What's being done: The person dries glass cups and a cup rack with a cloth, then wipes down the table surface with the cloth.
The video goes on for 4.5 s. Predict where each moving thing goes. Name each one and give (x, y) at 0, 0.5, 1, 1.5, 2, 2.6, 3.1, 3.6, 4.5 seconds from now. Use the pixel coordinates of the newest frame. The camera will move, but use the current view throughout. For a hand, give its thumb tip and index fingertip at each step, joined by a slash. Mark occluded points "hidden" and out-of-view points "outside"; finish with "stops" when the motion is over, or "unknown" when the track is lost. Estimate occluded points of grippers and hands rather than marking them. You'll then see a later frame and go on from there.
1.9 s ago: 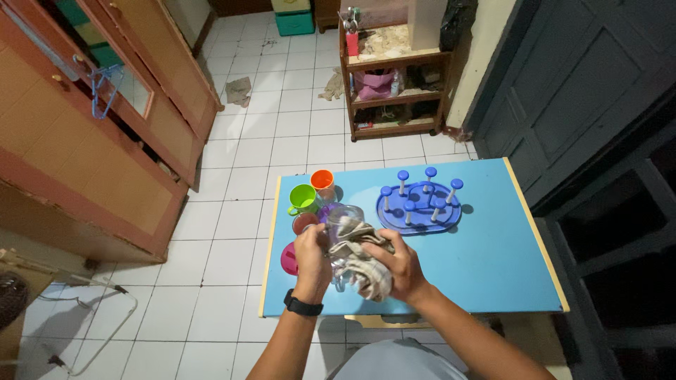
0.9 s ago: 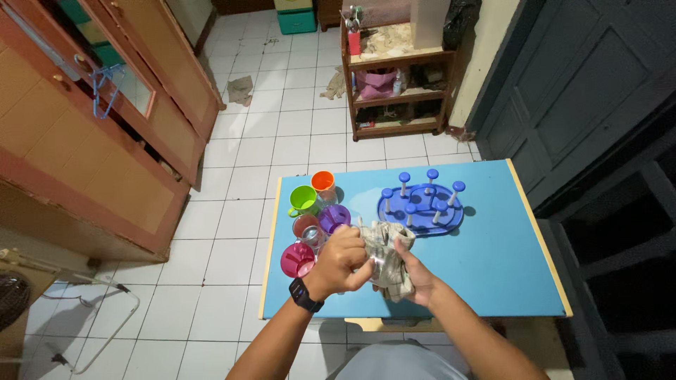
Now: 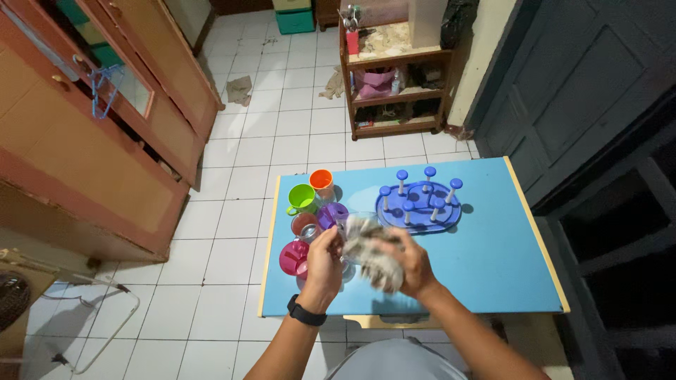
beige checked cloth: (373, 254) (366, 233) (368, 247) (379, 243) (379, 242) (388, 223) (414, 218) (414, 216) (384, 182)
clear glass mug: (354, 234) (342, 234) (331, 227) (331, 231) (335, 237) (331, 206) (353, 180) (390, 199) (398, 172)
left hand: (333, 226)/(335, 238) (327, 222)/(331, 232) (314, 221)/(316, 236) (315, 227)/(314, 238) (340, 241)/(323, 246) (368, 262)/(364, 252) (387, 247)/(374, 236) (352, 205)/(350, 215) (361, 198)/(354, 204)
right hand: (370, 268)/(374, 240) (365, 259)/(372, 226) (361, 255)/(369, 223) (371, 244)/(365, 242) (390, 221)/(361, 235) (386, 226)/(377, 220) (415, 222)/(399, 218) (390, 247)/(398, 222) (382, 196)/(382, 186)

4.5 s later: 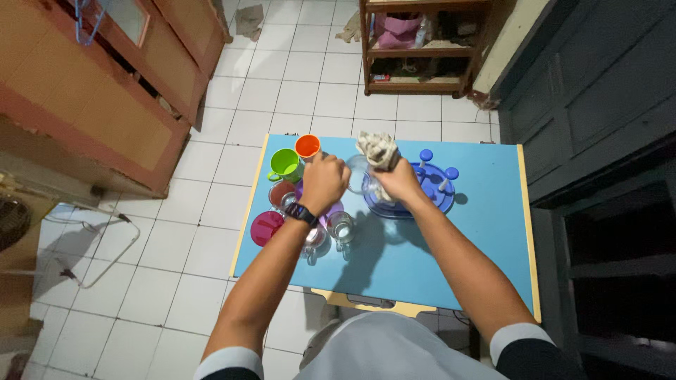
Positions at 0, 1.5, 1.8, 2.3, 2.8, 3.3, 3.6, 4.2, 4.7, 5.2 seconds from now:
beige checked cloth: (377, 153) (404, 153) (426, 153) (479, 160) (489, 197) (476, 197) (472, 203) (356, 227) (342, 233) (341, 226)
blue cup rack with pegs: (420, 190) (420, 190) (408, 182) (434, 163) (453, 192) (427, 202) (398, 217) (352, 246) (323, 243) (313, 245)
left hand: (348, 168)/(340, 173) (343, 166)/(342, 166) (366, 177)/(369, 157) (388, 150)/(395, 140) (395, 154)/(403, 147) (367, 189)/(372, 187) (356, 196)/(352, 181) (337, 208)/(335, 189) (321, 211)/(319, 191) (323, 213)/(321, 195)
right hand: (372, 168)/(375, 156) (394, 166)/(398, 158) (414, 163)/(418, 157) (464, 168)/(467, 167) (471, 194)/(464, 188) (459, 195)/(454, 190) (453, 206)/(478, 189) (361, 247)/(362, 214) (353, 251)/(348, 217) (345, 252)/(347, 211)

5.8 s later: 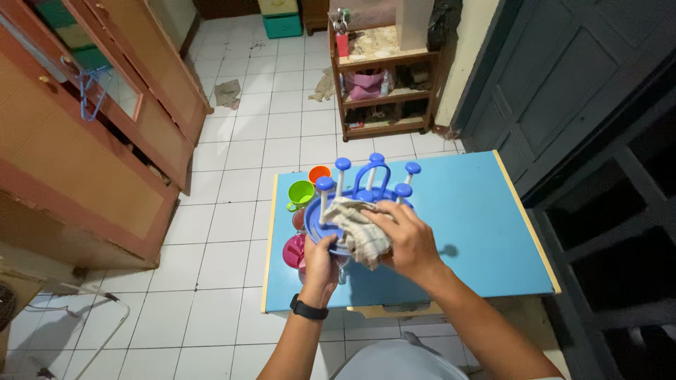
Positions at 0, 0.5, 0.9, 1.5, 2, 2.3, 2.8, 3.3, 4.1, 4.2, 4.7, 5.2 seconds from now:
beige checked cloth: (359, 229) (357, 235) (358, 239) (397, 216) (380, 221) (384, 216) (373, 236) (377, 223) (369, 232) (371, 236) (438, 194) (433, 213)
blue cup rack with pegs: (359, 211) (369, 209) (362, 208) (345, 208) (355, 206) (355, 208) (353, 211) (352, 212) (351, 207) (349, 209) (342, 206) (369, 210)
left hand: (333, 233)/(329, 218) (338, 234)/(334, 217) (336, 234)/(331, 216) (314, 224)/(317, 216) (315, 221)/(322, 215) (316, 223)/(322, 216) (317, 223)/(323, 216) (316, 223)/(321, 217) (313, 222)/(320, 217) (311, 221)/(318, 215) (302, 221)/(309, 216) (320, 209)/(337, 203)
right hand: (364, 253)/(363, 213) (361, 250)/(363, 214) (366, 256)/(363, 215) (387, 233)/(401, 195) (387, 241)/(390, 203) (386, 237)/(393, 199) (382, 249)/(379, 216) (379, 245)/(386, 205) (376, 247)/(377, 211) (382, 246)/(376, 213) (439, 202)/(430, 194) (416, 220)/(409, 218)

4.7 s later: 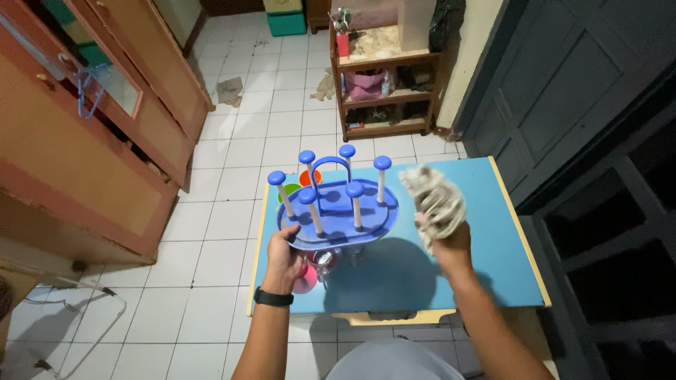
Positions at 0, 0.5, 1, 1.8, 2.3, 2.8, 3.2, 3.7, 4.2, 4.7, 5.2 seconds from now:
beige checked cloth: (434, 203) (429, 221) (444, 214) (388, 232) (374, 242) (372, 240) (380, 236) (366, 250) (373, 241) (363, 256) (418, 227)
blue cup rack with pegs: (337, 211) (364, 217) (361, 206) (355, 214) (353, 212) (350, 212) (351, 214) (352, 213) (352, 213) (351, 211) (362, 229)
left hand: (296, 226)/(303, 221) (314, 215)/(331, 209) (342, 220)/(344, 211) (337, 227)/(344, 219) (336, 226)/(345, 220) (330, 227)/(339, 219) (331, 228)/(340, 223) (332, 229)/(340, 222) (330, 228)/(337, 222) (328, 226)/(335, 221) (327, 224)/(339, 224)
right hand: (434, 212)/(426, 202) (412, 227)/(405, 226) (419, 222)/(440, 206) (382, 254)/(394, 218) (381, 262)/(383, 225) (373, 259)/(381, 225) (373, 260)/(385, 219) (371, 263)/(374, 229) (370, 260)/(378, 222) (374, 265)/(370, 233) (409, 225)/(397, 227)

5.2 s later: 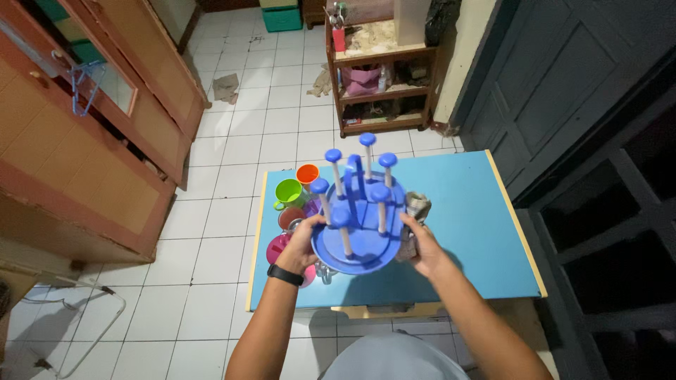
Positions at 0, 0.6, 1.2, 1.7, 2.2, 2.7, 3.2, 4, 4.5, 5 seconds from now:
beige checked cloth: (414, 217) (433, 207) (384, 214) (376, 222) (366, 232) (376, 222) (371, 226) (427, 174) (391, 163) (476, 152)
blue cup rack with pegs: (359, 221) (371, 200) (371, 205) (374, 204) (365, 201) (373, 210) (373, 205) (359, 126) (385, 140) (409, 169)
left hand: (324, 216)/(336, 216) (342, 219)/(344, 209) (334, 219)/(335, 202) (334, 221)/(336, 202) (328, 219)/(331, 199) (330, 221)/(334, 202) (332, 219)/(334, 198) (342, 157)/(349, 141) (365, 188)/(375, 178) (369, 202)/(377, 194)
right hand: (405, 216)/(394, 218) (416, 209)/(418, 202) (383, 231)/(390, 201) (381, 237)/(382, 206) (377, 245)/(374, 214) (375, 241)/(381, 204) (379, 241)/(378, 210) (412, 189)/(436, 161) (406, 188)/(403, 153) (467, 161)/(457, 164)

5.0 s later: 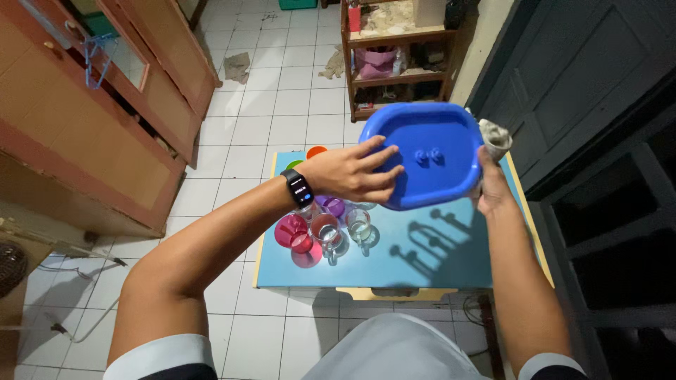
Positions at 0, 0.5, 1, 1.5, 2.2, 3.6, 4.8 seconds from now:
beige checked cloth: (492, 140) (506, 154) (493, 141) (413, 185) (417, 177) (442, 181) (355, 172)
blue cup rack with pegs: (423, 155) (424, 159) (406, 160) (401, 157) (409, 181) (368, 153) (317, 200)
left hand: (380, 186)/(389, 178) (381, 160)/(373, 140) (357, 157)/(357, 167) (345, 158)/(349, 169) (358, 173)/(366, 175) (338, 177)/(334, 168) (319, 248)/(324, 241)
right hand: (482, 150)/(472, 153) (475, 167)/(479, 157) (471, 163)/(502, 144) (405, 219)/(414, 181) (436, 204)/(425, 170) (449, 170)/(432, 172) (348, 191)/(359, 181)

